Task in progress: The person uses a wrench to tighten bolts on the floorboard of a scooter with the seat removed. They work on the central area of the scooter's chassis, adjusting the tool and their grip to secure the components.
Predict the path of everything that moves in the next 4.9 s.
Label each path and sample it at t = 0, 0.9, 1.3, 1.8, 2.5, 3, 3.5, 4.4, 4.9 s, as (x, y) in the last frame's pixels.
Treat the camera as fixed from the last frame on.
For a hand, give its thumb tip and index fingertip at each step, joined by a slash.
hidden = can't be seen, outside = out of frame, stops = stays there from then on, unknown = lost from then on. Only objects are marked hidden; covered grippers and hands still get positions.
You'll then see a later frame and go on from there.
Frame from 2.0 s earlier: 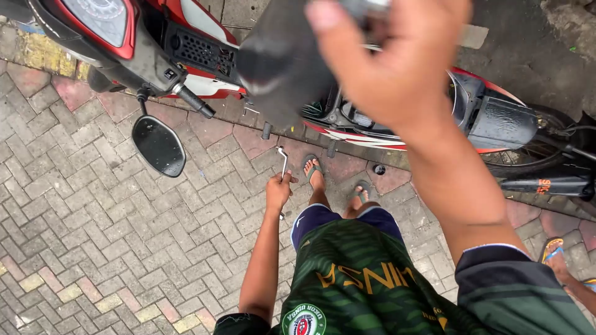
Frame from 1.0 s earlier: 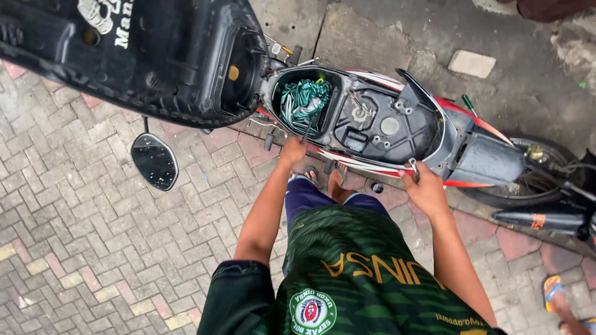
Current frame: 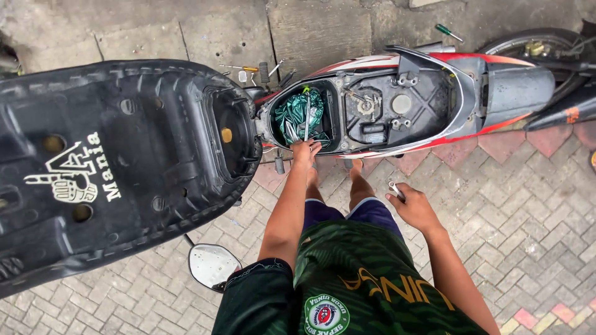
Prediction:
small silver combination wrench: (398, 192) (444, 212) (446, 217) (405, 208) (360, 183) (357, 194) (354, 166) (344, 164) (348, 160)
left hand: (309, 141)/(301, 140) (335, 137)/(334, 137) (340, 137)/(337, 140) (347, 159)/(343, 152) (352, 174)/(349, 170) (348, 164)/(345, 164) (328, 109)/(320, 111) (338, 111)/(331, 110) (337, 112)/(331, 110)
right hand: (391, 197)/(394, 192) (437, 213)/(437, 208) (441, 219)/(440, 217) (399, 211)/(399, 207) (353, 185)/(359, 183) (350, 193)/(352, 191) (349, 159)/(348, 159) (344, 152)/(345, 154) (347, 151)/(348, 152)

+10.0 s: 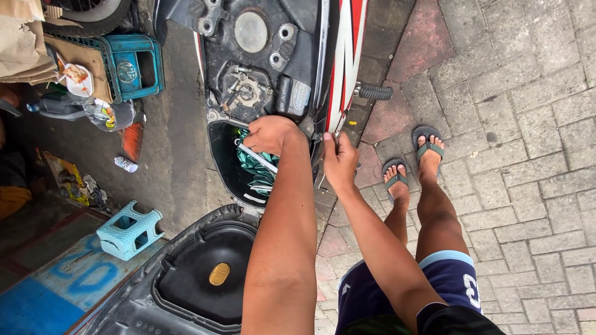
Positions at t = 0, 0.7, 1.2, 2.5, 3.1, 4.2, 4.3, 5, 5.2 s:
small silver combination wrench: (338, 136) (336, 147) (335, 149) (334, 148) (334, 148) (333, 163) (334, 159) (322, 146) (323, 145)
right hand: (327, 138)/(327, 140) (324, 140)/(326, 141) (325, 141)/(326, 140) (334, 147)/(336, 135) (324, 143)/(325, 139) (337, 153)/(334, 143) (336, 154)/(336, 140) (319, 154)/(326, 133) (325, 150)/(330, 130)

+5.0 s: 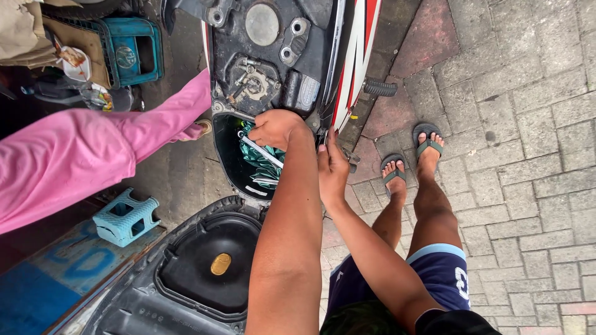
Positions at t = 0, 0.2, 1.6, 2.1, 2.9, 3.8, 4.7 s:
small silver combination wrench: (327, 141) (328, 140) (332, 147) (338, 157) (333, 144) (342, 146) (342, 148)
left hand: (260, 125)/(259, 127) (262, 125)/(260, 127) (263, 126)/(261, 128) (265, 126)/(264, 127) (266, 127)/(266, 129) (278, 129)/(268, 137) (273, 129)/(265, 138)
right hand: (323, 149)/(332, 128) (330, 146)/(335, 125) (333, 151)/(335, 140) (334, 137)/(336, 136) (332, 142)/(335, 138) (344, 144)/(345, 141) (341, 144)/(339, 142)

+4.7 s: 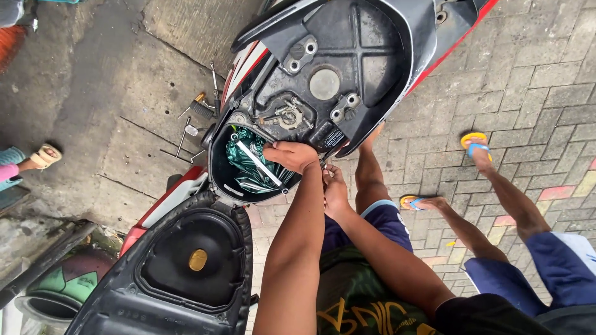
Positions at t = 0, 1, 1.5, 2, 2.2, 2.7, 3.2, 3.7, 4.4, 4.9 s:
small silver combination wrench: (327, 174) (346, 174) (324, 179) (329, 185) (339, 181) (336, 185) (317, 186) (351, 177) (325, 171) (315, 176)
left hand: (275, 145)/(260, 148) (277, 144)/(266, 145) (275, 144)/(264, 145) (276, 144)/(261, 148) (277, 143)/(260, 147) (252, 136)/(255, 141) (254, 138)/(251, 138) (257, 139)/(254, 140) (250, 137)/(246, 138) (251, 134)/(246, 136)
right hand: (327, 171)/(325, 168) (345, 165)/(345, 162) (325, 176)/(325, 172) (327, 170)/(326, 170) (332, 166)/(330, 166) (338, 179)/(338, 176) (311, 174)/(310, 172) (340, 166)/(340, 168) (327, 170)/(329, 163) (323, 163)/(324, 160)

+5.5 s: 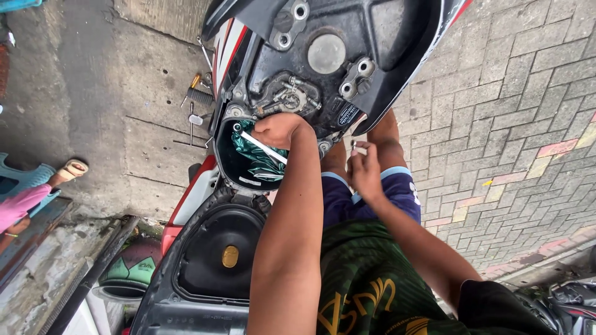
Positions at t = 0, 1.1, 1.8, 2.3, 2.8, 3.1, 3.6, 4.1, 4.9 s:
small silver combination wrench: (353, 160) (357, 157) (345, 162) (352, 164) (335, 165) (332, 155) (368, 151) (342, 158) (343, 164)
right hand: (358, 151)/(356, 145) (357, 141)/(358, 135) (341, 141)/(340, 141) (349, 148)/(348, 141) (339, 148)/(340, 141) (335, 151)/(338, 142) (352, 135)/(361, 140) (349, 150)/(344, 152) (340, 147)/(340, 150)

